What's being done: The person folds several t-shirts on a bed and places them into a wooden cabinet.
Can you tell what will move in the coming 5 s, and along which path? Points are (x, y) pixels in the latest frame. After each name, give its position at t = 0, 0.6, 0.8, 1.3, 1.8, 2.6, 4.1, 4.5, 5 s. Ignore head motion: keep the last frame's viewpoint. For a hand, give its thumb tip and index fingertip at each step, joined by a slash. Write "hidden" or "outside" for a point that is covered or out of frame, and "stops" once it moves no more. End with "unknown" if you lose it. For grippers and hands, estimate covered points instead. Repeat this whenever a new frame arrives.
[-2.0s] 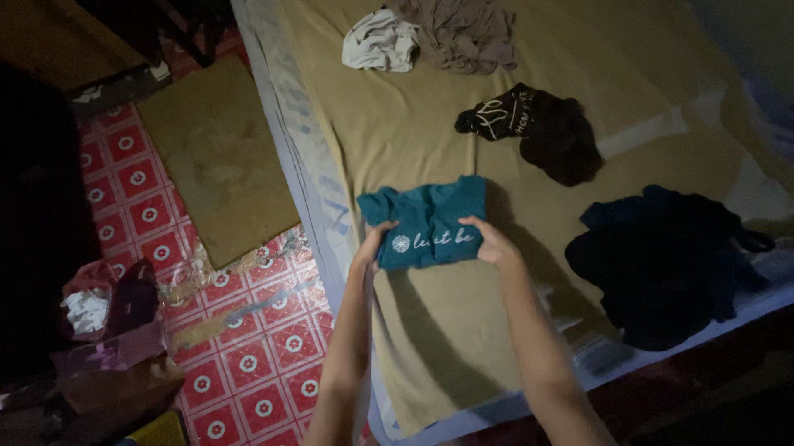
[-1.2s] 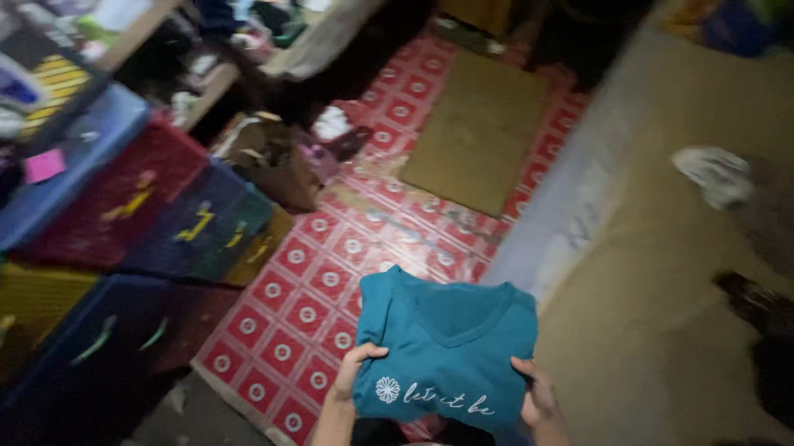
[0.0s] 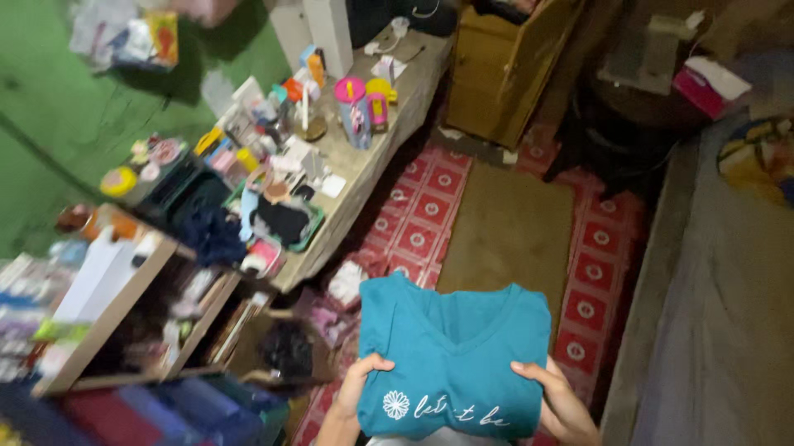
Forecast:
teal t-shirt with white lettering: (453, 359) (447, 129) (450, 98) (489, 48) hidden hidden hidden hidden hidden
left hand: (389, 365)/(409, 358) (417, 107)/(425, 115) (432, 75)/(439, 85) (457, 25)/(466, 37) outside (497, 70)/(500, 78) (781, 428)/(768, 419) (727, 438)/(733, 440) outside
right hand: (517, 362)/(509, 338) (482, 140)/(481, 147) (468, 107)/(469, 113) (509, 61)/(520, 65) outside (525, 117)/(529, 117) (776, 435)/(778, 436) (744, 436)/(750, 439) outside

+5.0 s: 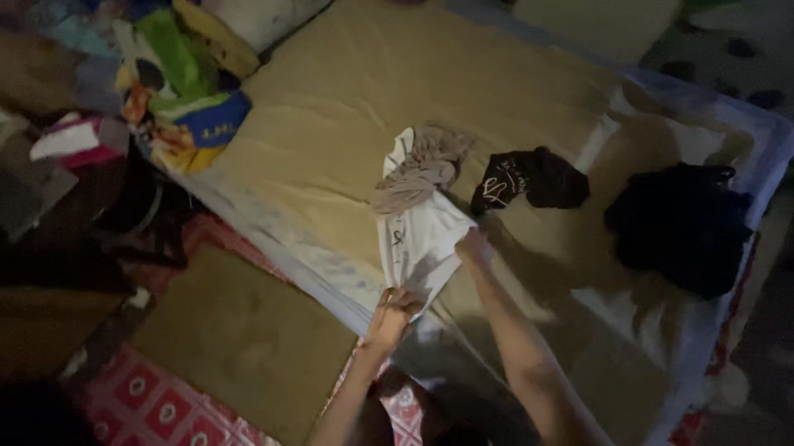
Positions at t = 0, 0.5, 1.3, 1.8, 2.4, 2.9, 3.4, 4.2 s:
white t-shirt with black print: (422, 245) (483, 220) (579, 269) (624, 250) (685, 351) (486, 239) (497, 246) (515, 273)
left hand: (405, 325)/(420, 307) (398, 308)/(388, 282) (508, 297)/(515, 271) (578, 284)/(588, 263) outside/(623, 432) (431, 231)/(410, 220) (478, 324)/(465, 325) (488, 374)/(484, 378)
right hand: (460, 244)/(471, 229) (552, 204)/(557, 206) (711, 281)/(723, 260) outside/(783, 190) outside (548, 182)/(553, 169) (563, 263)/(554, 265) (614, 321)/(606, 327)

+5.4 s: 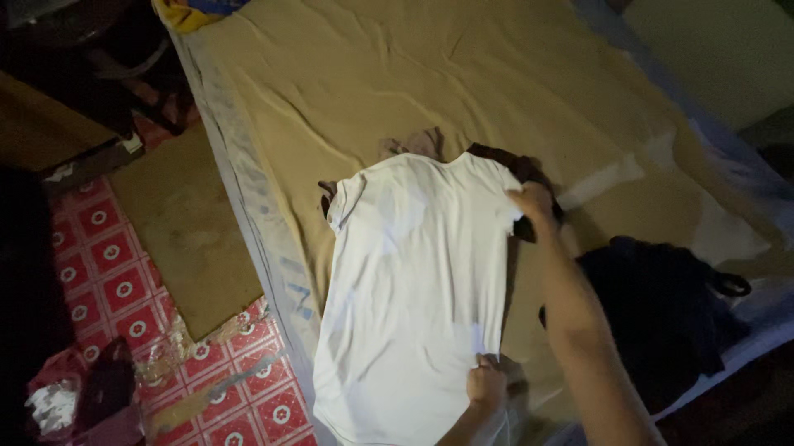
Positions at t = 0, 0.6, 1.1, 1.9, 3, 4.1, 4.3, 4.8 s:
white t-shirt with black print: (416, 297) (391, 297) (392, 296) (394, 289) (401, 269) (394, 290) (395, 285) (399, 292)
left hand: (507, 381)/(496, 365) (415, 373)/(419, 369) (402, 235)/(402, 234) (393, 173)/(392, 166) (330, 228)/(326, 230) (357, 231)/(363, 227) (354, 252)/(346, 243) (363, 336)/(347, 330)
right hand: (504, 190)/(520, 191) (461, 162)/(458, 163) (476, 181)/(483, 167) (469, 186)/(478, 168) (323, 193)/(343, 186) (361, 188)/(365, 177) (386, 166)/(388, 168) (434, 187)/(434, 172)

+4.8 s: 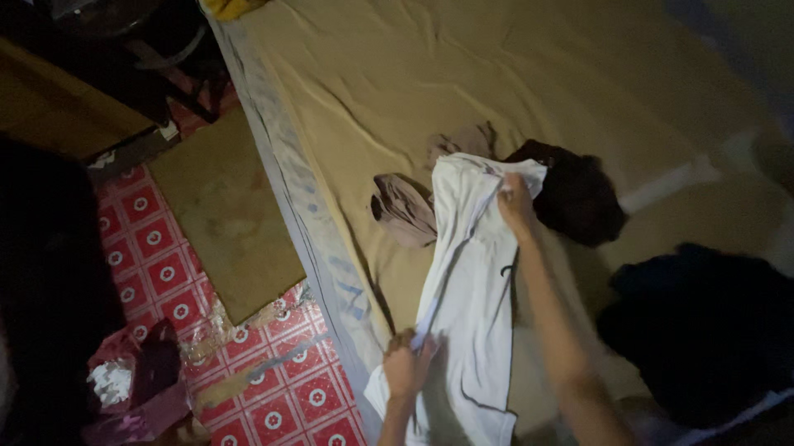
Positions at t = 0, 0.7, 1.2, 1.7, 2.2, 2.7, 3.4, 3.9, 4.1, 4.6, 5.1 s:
white t-shirt with black print: (465, 295) (481, 284) (481, 282) (477, 317) (479, 333) (479, 329) (478, 328) (483, 304) (483, 287) stops
left hand: (429, 338)/(412, 331) (453, 417)/(457, 387) (436, 376)/(425, 367) (430, 439)/(420, 434) outside/(457, 436) outside outside (445, 378)/(451, 368) (419, 299)/(442, 319) (438, 365)/(437, 367) (427, 362)/(443, 334)
right hand: (501, 187)/(502, 172) (473, 421)/(472, 414) (496, 394)/(506, 393) outside/(528, 441) outside outside/(497, 445) outside (523, 377)/(517, 373) (519, 324)/(517, 323) (516, 360)/(512, 359) (514, 402)/(497, 364)

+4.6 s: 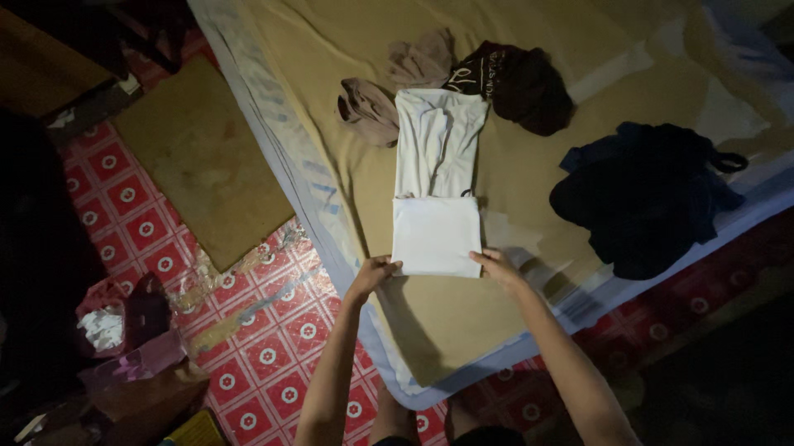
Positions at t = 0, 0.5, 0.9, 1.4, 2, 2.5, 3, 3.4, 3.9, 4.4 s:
white t-shirt with black print: (438, 188) (432, 187) (432, 198) (431, 237) (426, 229) (421, 222) (441, 250) (445, 241) (429, 265) (352, 379)
left hand: (399, 264)/(399, 268) (388, 263)/(401, 234) (400, 279)/(411, 264) (396, 284)/(400, 275) (386, 196)/(377, 194) (411, 220)/(382, 207) (384, 243)/(413, 242) (432, 262)/(419, 240) (388, 296)/(395, 289) (303, 410)/(325, 374)
right hand: (470, 253)/(468, 256) (467, 284)/(450, 251) (470, 289)/(456, 274) (476, 294)/(463, 274) (472, 187)/(482, 183) (439, 233)/(441, 219) (404, 276)/(414, 241) (478, 283)/(478, 286) (456, 264)/(448, 263) (368, 366)/(357, 329)

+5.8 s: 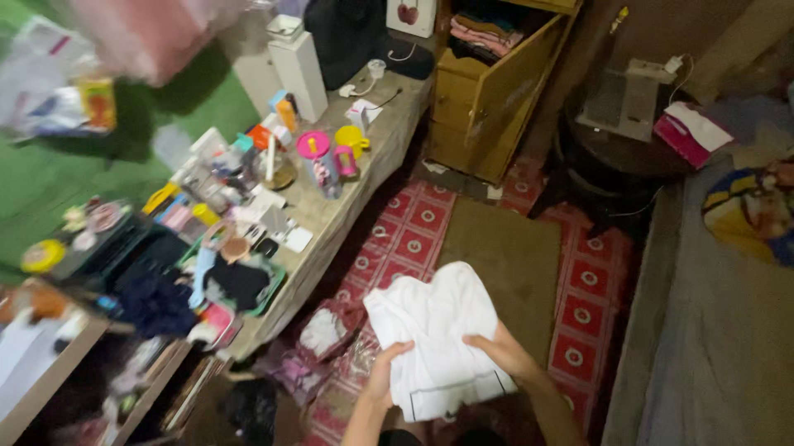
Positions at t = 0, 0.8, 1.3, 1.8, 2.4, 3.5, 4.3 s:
white t-shirt with black print: (438, 341) (446, 145) (465, 71) hidden hidden hidden hidden
yellow wooden cabinet door: (511, 81) (511, 81) (569, 78) (545, 104) (545, 104) hidden hidden
left hand: (410, 342)/(426, 340) (432, 150)/(441, 159) (448, 51)/(440, 56) (450, 0)/(444, 2) (460, 65)/(467, 74) outside outside
right hand: (466, 337)/(469, 306) (453, 128)/(462, 122) (483, 75)/(484, 78) (504, 47)/(498, 51) (501, 105)/(501, 105) outside outside

